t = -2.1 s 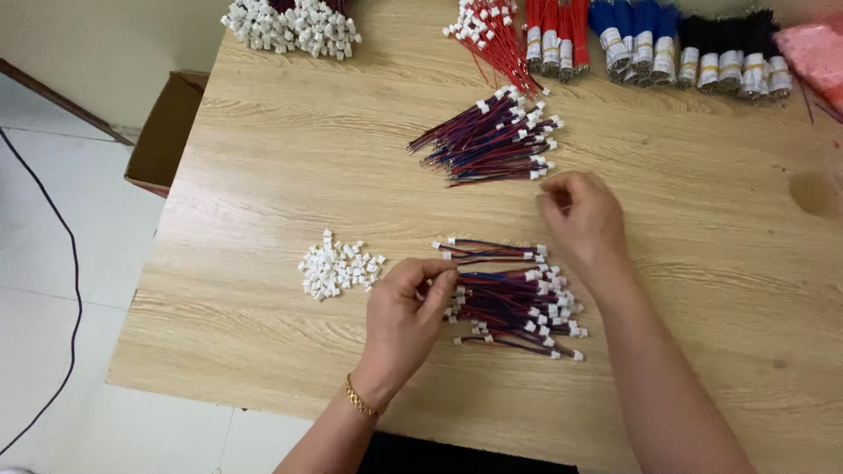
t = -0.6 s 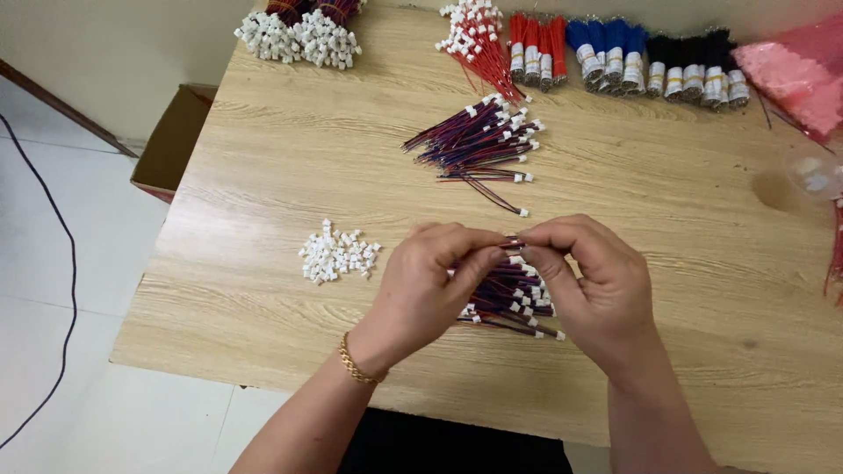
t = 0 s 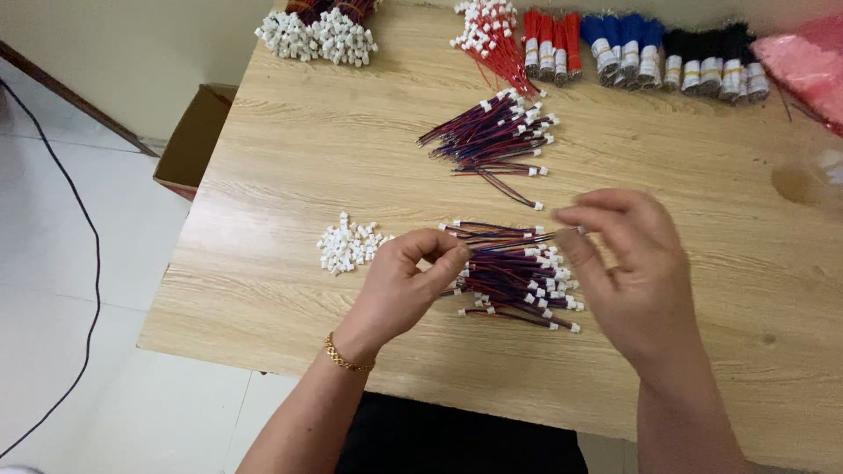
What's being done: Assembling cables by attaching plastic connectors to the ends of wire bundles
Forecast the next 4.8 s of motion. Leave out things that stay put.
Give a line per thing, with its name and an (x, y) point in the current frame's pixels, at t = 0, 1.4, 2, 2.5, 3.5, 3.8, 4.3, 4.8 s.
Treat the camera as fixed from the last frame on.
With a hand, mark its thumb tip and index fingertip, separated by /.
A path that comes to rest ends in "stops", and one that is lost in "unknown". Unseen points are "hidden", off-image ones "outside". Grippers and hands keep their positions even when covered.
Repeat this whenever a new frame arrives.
red, blue and black cable with white plug: (507, 240) (484, 252) (486, 255) (494, 266) (498, 272) stops
small white plastic connector: hidden hidden hidden hidden (457, 257) (469, 264) stops
left hand: (465, 251)/(462, 267) (464, 247)/(471, 247) (465, 247)/(472, 248) (473, 268)/(474, 264) (455, 257)/(459, 245) (457, 264)/(467, 252) stops
right hand: (564, 231)/(560, 215) (493, 256)/(489, 243) (485, 255)/(484, 254) (496, 279)/(495, 276) (488, 277)/(489, 277) (492, 281)/(492, 284) (490, 276)/(491, 281) (494, 273)/(498, 275)

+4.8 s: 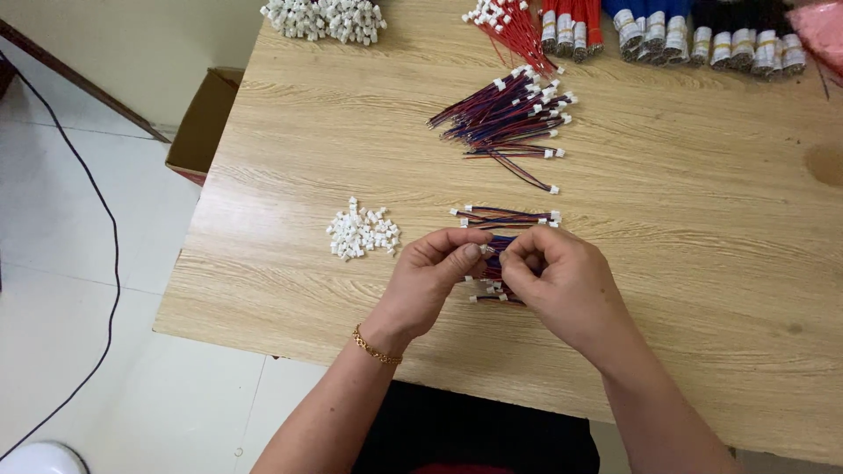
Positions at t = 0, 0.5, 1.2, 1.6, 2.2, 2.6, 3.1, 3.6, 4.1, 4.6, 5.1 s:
red, blue and black cable with white plug: (515, 259) (515, 259) (513, 260) (514, 259) (514, 262) (510, 261) (505, 246) (506, 246) (507, 245) (507, 247) (509, 226)
small white plastic connector: (485, 250) (484, 250) (483, 250) (485, 251) (486, 256) (492, 259) (482, 244) (481, 243) (482, 241) (487, 243) (469, 229)
left hand: (474, 247)/(482, 236) (475, 247)/(484, 236) (474, 248)/(484, 238) (475, 248)/(485, 237) (484, 253)/(491, 242) (491, 256)/(497, 249) (474, 236)/(483, 226) (477, 240)/(486, 232) (475, 238)/(483, 229) (479, 242)/(485, 235) (464, 234)/(473, 222)
right hand: (507, 260)/(510, 263) (504, 264)/(506, 269) (503, 264)/(505, 271) (504, 264)/(506, 269) (501, 265)/(506, 269) (502, 262)/(505, 268) (497, 257)/(494, 254) (505, 248)/(510, 253) (506, 241)/(506, 251) (497, 242)/(502, 253) (546, 203)/(557, 182)

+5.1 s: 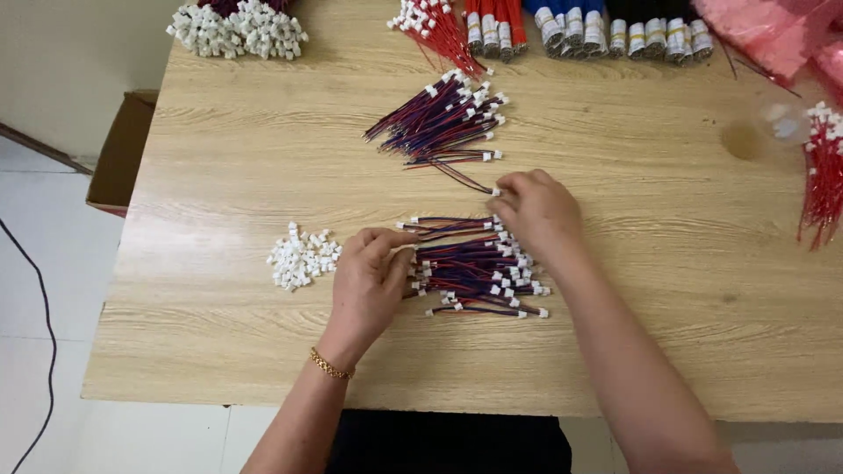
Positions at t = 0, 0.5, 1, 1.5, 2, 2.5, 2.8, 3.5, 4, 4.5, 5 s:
red, blue and black cable with white plug: (464, 178) (486, 173) (483, 216) (457, 244) (458, 251) (455, 247) (446, 268) (453, 251) (456, 256) stops
left hand: (411, 251)/(418, 238) (478, 201)/(479, 162) (446, 227)/(458, 224) (431, 251)/(437, 260) (412, 249)/(425, 246) (423, 253)/(428, 252) (423, 270)/(424, 263) (336, 230)/(332, 228) (411, 247)/(419, 237) (418, 249)/(430, 241) (420, 251)/(429, 242)
right hand: (490, 208)/(498, 186) (512, 190)/(510, 179) (513, 221)/(522, 186) (452, 252)/(451, 235) (460, 257)/(459, 257) (456, 254)/(454, 248) (450, 267)/(447, 262) (442, 257)/(440, 254) (447, 272)/(448, 270) stops

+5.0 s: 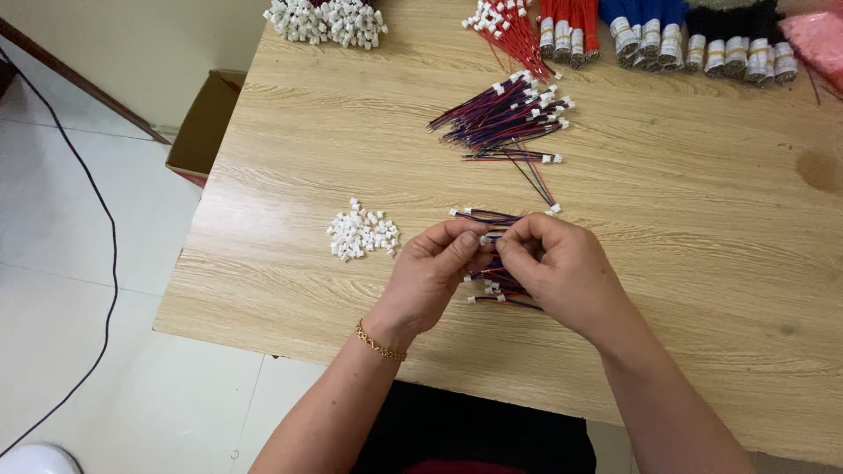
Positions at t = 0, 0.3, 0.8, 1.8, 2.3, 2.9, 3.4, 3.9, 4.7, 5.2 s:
small white plastic connector: (483, 240) (485, 243) (491, 239) (490, 230) (495, 227) (500, 228) (490, 233) (486, 229) (493, 241) (488, 236)
left hand: (474, 235)/(482, 228) (477, 239)/(484, 231) (483, 232)/(494, 227) (482, 227)/(489, 223) (487, 223)/(495, 219) (491, 226)/(499, 220) (483, 233)/(489, 224) (481, 228)/(486, 219) (488, 242)/(494, 232) (483, 232)/(490, 222)
right hand: (503, 252)/(502, 257) (497, 254)/(503, 257) (505, 250)/(509, 251) (505, 236)/(504, 236) (507, 233)/(506, 238) (510, 232)/(507, 241) (502, 234)/(503, 240) (502, 231)/(499, 238) (507, 239)/(505, 241) (501, 262)/(499, 255)

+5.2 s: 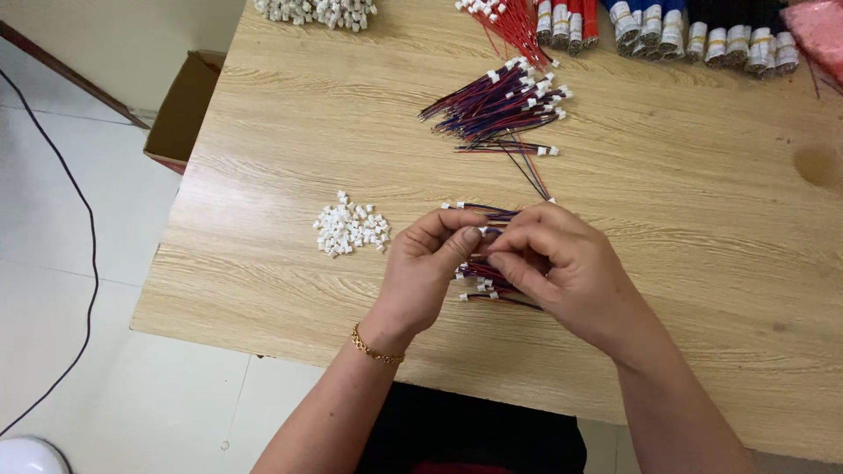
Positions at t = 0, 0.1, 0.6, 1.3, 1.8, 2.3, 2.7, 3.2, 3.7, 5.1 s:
red, blue and black cable with white plug: (503, 237) (503, 236) (506, 238) (513, 237) (508, 216) hidden hidden hidden hidden hidden
red, blue and black cable with white plug: (531, 172) (531, 172) (531, 172) (531, 172) (531, 175) (546, 220) (531, 240) (515, 230) (518, 237) (524, 235)
small white plastic connector: (482, 232) (482, 232) (483, 235) (491, 232) (476, 212) hidden hidden hidden hidden hidden
left hand: (476, 228)/(484, 216) (477, 232)/(483, 221) (477, 235)/(484, 226) (484, 235)/(491, 225) (472, 223)/(477, 208) (541, 238)/(543, 190) (516, 249)/(528, 244) (478, 239)/(478, 253) (466, 228)/(481, 218) (394, 198)/(399, 185)
right hand: (496, 260)/(493, 253) (501, 255)/(501, 250) (504, 244)/(509, 247) (497, 239)/(502, 238) (546, 199)/(556, 199) (566, 220)/(563, 207) (555, 239)/(558, 231) (567, 222)/(566, 206) (519, 247)/(512, 245) (518, 234)/(517, 242)

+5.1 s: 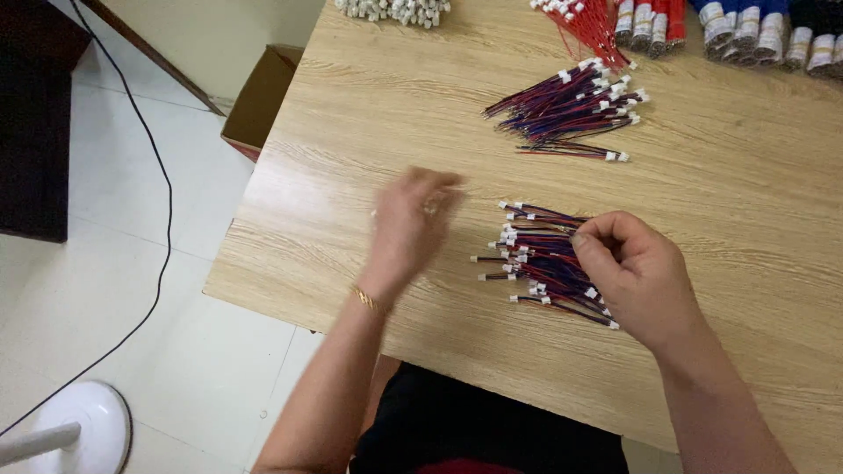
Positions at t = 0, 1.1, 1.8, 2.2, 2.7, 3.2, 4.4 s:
red, blue and black cable with white plug: (587, 241) (581, 252) (573, 259) stops
small white plastic connector: hidden (530, 236) (549, 251) (544, 246) (543, 249) (536, 246) (539, 254)
left hand: (455, 193)/(462, 181) (526, 238)/(525, 228) (544, 252)/(548, 249) (540, 244)/(544, 243) (540, 248)/(542, 243) (529, 244)/(538, 232) (531, 252)/(544, 243)
right hand: (581, 240)/(578, 248) (570, 257)/(565, 259) (560, 261)/(563, 262) (562, 255)/(554, 257) (562, 261)/(560, 261) (565, 261)/(562, 263) (564, 262)/(568, 263)

